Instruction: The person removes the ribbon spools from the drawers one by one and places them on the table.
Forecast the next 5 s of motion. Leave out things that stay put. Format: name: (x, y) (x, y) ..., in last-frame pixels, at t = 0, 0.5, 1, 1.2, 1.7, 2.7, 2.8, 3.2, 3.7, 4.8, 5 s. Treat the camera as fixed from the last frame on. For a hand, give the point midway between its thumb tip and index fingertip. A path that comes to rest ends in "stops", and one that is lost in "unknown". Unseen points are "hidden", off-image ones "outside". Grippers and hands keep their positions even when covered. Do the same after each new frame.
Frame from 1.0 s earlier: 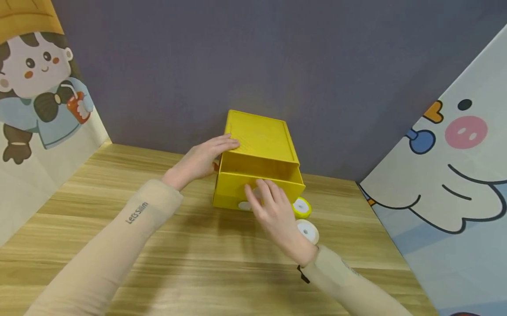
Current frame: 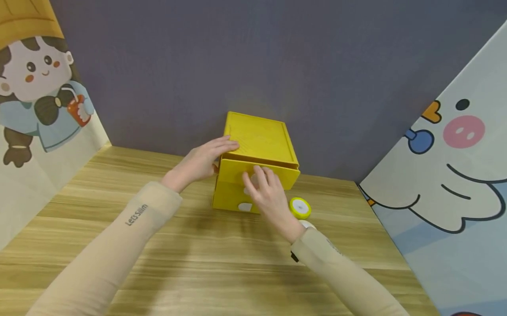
right hand: (251, 177) (256, 174) (255, 172) (255, 171) (254, 170) (254, 169) (254, 169) (253, 171) (253, 178) (245, 190) (247, 189)

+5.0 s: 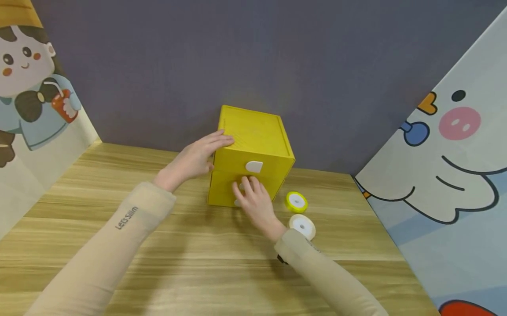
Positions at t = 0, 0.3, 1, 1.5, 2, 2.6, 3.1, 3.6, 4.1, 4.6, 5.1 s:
yellow middle drawer: (246, 183) (247, 184) (247, 192) (247, 197) (247, 204) (247, 212) (248, 217) stops
right hand: (242, 186) (244, 186) (243, 192) (243, 201) (244, 212) (246, 225) (246, 233) (244, 237) (243, 239) (249, 236) (251, 224)

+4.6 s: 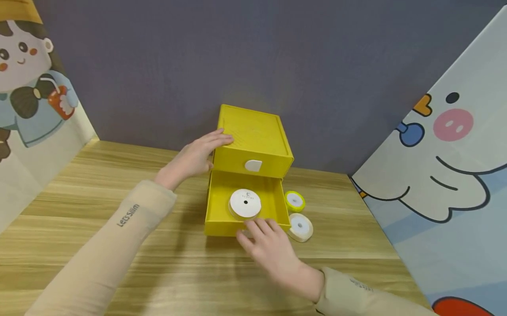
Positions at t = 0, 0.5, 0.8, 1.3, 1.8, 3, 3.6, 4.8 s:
white ribbon spool: (245, 204) (245, 204) (245, 204) (245, 204) (245, 203) (246, 203) (260, 196) (318, 240)
right hand: (248, 234) (250, 223) (249, 211) (247, 205) (240, 201) (236, 204) (252, 196) (311, 244)

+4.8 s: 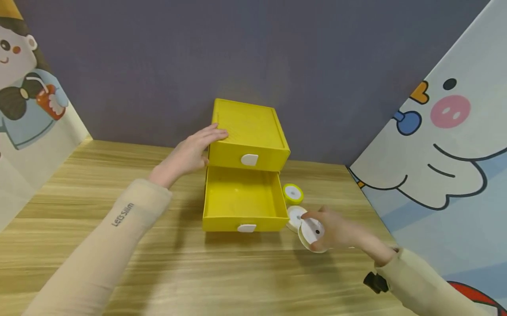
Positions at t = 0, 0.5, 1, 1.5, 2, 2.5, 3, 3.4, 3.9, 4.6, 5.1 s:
white ribbon spool: (316, 233) (310, 245) (306, 251) stops
right hand: (309, 237) (305, 248) (301, 254) (300, 254) (300, 252) (302, 234) (290, 224) (264, 237) (241, 253) (243, 231) (241, 226)

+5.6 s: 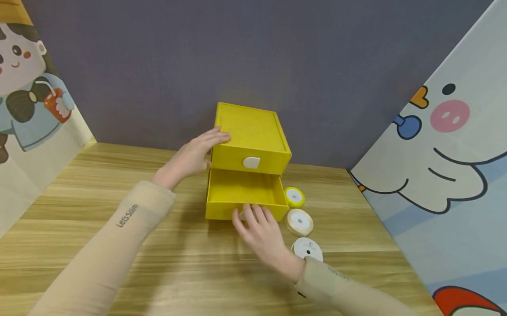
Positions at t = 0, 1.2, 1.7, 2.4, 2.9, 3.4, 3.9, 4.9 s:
yellow middle drawer: (246, 206) (245, 185) (245, 182) stops
right hand: (243, 215) (238, 186) (235, 188) (235, 184) (235, 187) (237, 191) (235, 196) (233, 200)

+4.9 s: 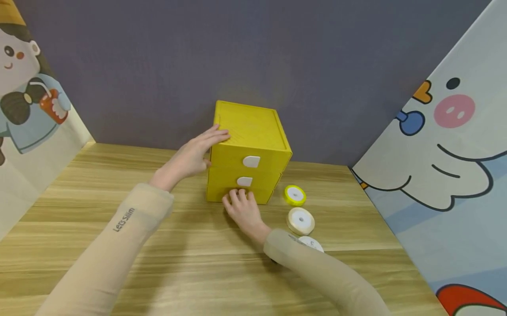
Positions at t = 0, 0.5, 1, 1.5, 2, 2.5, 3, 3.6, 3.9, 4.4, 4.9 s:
yellow bottom drawer: (238, 196) (238, 196) (239, 197) (239, 205) (241, 216) (241, 226) (242, 231) stops
right hand: (233, 199) (233, 198) (232, 199) (232, 211) (234, 226) (234, 240) (234, 249) (242, 242) (237, 234) (235, 216) (228, 218)

